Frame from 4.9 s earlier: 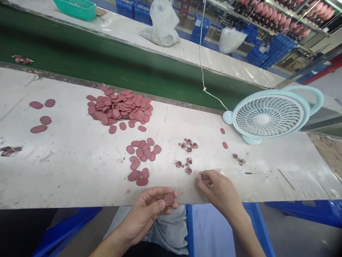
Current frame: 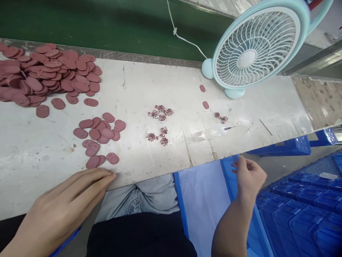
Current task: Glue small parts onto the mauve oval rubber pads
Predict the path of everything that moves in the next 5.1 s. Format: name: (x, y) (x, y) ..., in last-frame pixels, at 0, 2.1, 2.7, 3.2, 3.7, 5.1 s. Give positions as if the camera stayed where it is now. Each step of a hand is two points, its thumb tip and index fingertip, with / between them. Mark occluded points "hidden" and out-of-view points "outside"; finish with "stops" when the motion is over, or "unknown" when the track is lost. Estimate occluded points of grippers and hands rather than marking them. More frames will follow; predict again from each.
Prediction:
clear plastic glue bottle: (210, 133) hidden (187, 188) (206, 160) (208, 137) (208, 137)
mauve oval rubber pad: (111, 173) (122, 184) (121, 186) (119, 185) (121, 183) (120, 190)
small maroon metal ornament: (164, 141) (164, 141) (164, 141) (164, 141) (164, 141) (145, 183)
left hand: (101, 196)/(115, 181) (130, 187)/(130, 174) (129, 187)/(128, 174) (126, 187)/(126, 175) (122, 185)/(123, 172) (126, 196)/(123, 181)

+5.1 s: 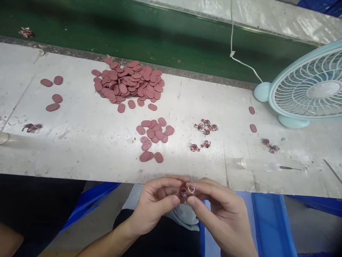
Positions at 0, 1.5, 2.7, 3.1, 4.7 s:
clear plastic glue bottle: (260, 165) (260, 165) (260, 165) (260, 165) (260, 193)
mauve oval rubber pad: (159, 157) (159, 157) (159, 157) (189, 158) (191, 189)
left hand: (180, 199)/(181, 184) (184, 196)/(185, 195) (173, 168)/(175, 160) (185, 165)/(186, 159) (185, 190)/(193, 178)
right hand: (188, 202)/(186, 190) (191, 194)/(190, 187) (246, 189)/(245, 190) (238, 179)/(242, 177) (264, 203)/(261, 179)

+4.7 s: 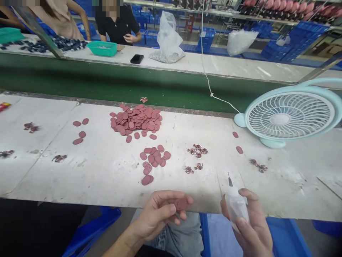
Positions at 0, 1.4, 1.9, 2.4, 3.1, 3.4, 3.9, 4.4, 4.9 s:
clear plastic glue bottle: (237, 207) (219, 222) (219, 224) (218, 225) hidden hidden hidden (253, 178) (253, 178)
mauve oval rubber pad: (181, 204) (179, 205) (178, 205) (180, 205) (170, 185) (170, 184) (168, 185) (169, 187) (174, 196)
small maroon metal ornament: (199, 166) (199, 166) (199, 166) (199, 166) (199, 166) (199, 166) (199, 166) (200, 165) (205, 201)
bunch of maroon metal ornaments: (144, 100) (144, 100) (144, 100) (144, 100) (144, 100) (144, 100) (196, 102) (195, 145) (195, 145)
left hand: (178, 208)/(184, 196) (181, 211)/(185, 200) (181, 212)/(184, 201) (182, 211)/(186, 200) (170, 190)/(173, 182) (170, 186)/(174, 180) (169, 189)/(173, 182) (168, 189)/(172, 181) (170, 200)/(172, 190)
right hand: (243, 217)/(240, 196) (205, 220)/(207, 204) (212, 225)/(212, 206) (207, 227)/(210, 207) (258, 176)/(256, 176) (195, 106)/(197, 103) (192, 108)/(194, 106) (199, 164)/(194, 163) (207, 197)/(206, 195)

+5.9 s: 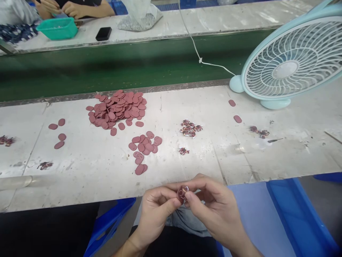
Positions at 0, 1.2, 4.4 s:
mauve oval rubber pad: (182, 194) (179, 184) hidden
mauve oval rubber pad: (140, 169) (140, 169) (162, 198)
small maroon metal ornament: (184, 193) (183, 183) hidden
left hand: (178, 199)/(179, 202) (176, 190)/(176, 189) (167, 200)/(163, 188)
right hand: (186, 194)/(183, 192) (186, 190)/(181, 180) (301, 182)/(256, 170)

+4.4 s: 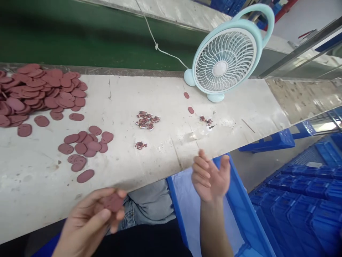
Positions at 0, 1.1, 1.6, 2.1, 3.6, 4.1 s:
clear plastic glue bottle: (198, 133) hidden hidden (163, 197) (170, 140) (170, 140)
mauve oval rubber pad: (114, 202) (131, 198) (130, 199) (129, 199) (111, 199) (113, 203)
small maroon metal ornament: (141, 146) (141, 146) (141, 146) (141, 146) (127, 194) (130, 195)
left hand: (112, 205)/(109, 192) (136, 201)/(139, 186) (134, 204)/(137, 188) (133, 202)/(137, 188) (117, 207)/(115, 192) (122, 208)/(118, 210)

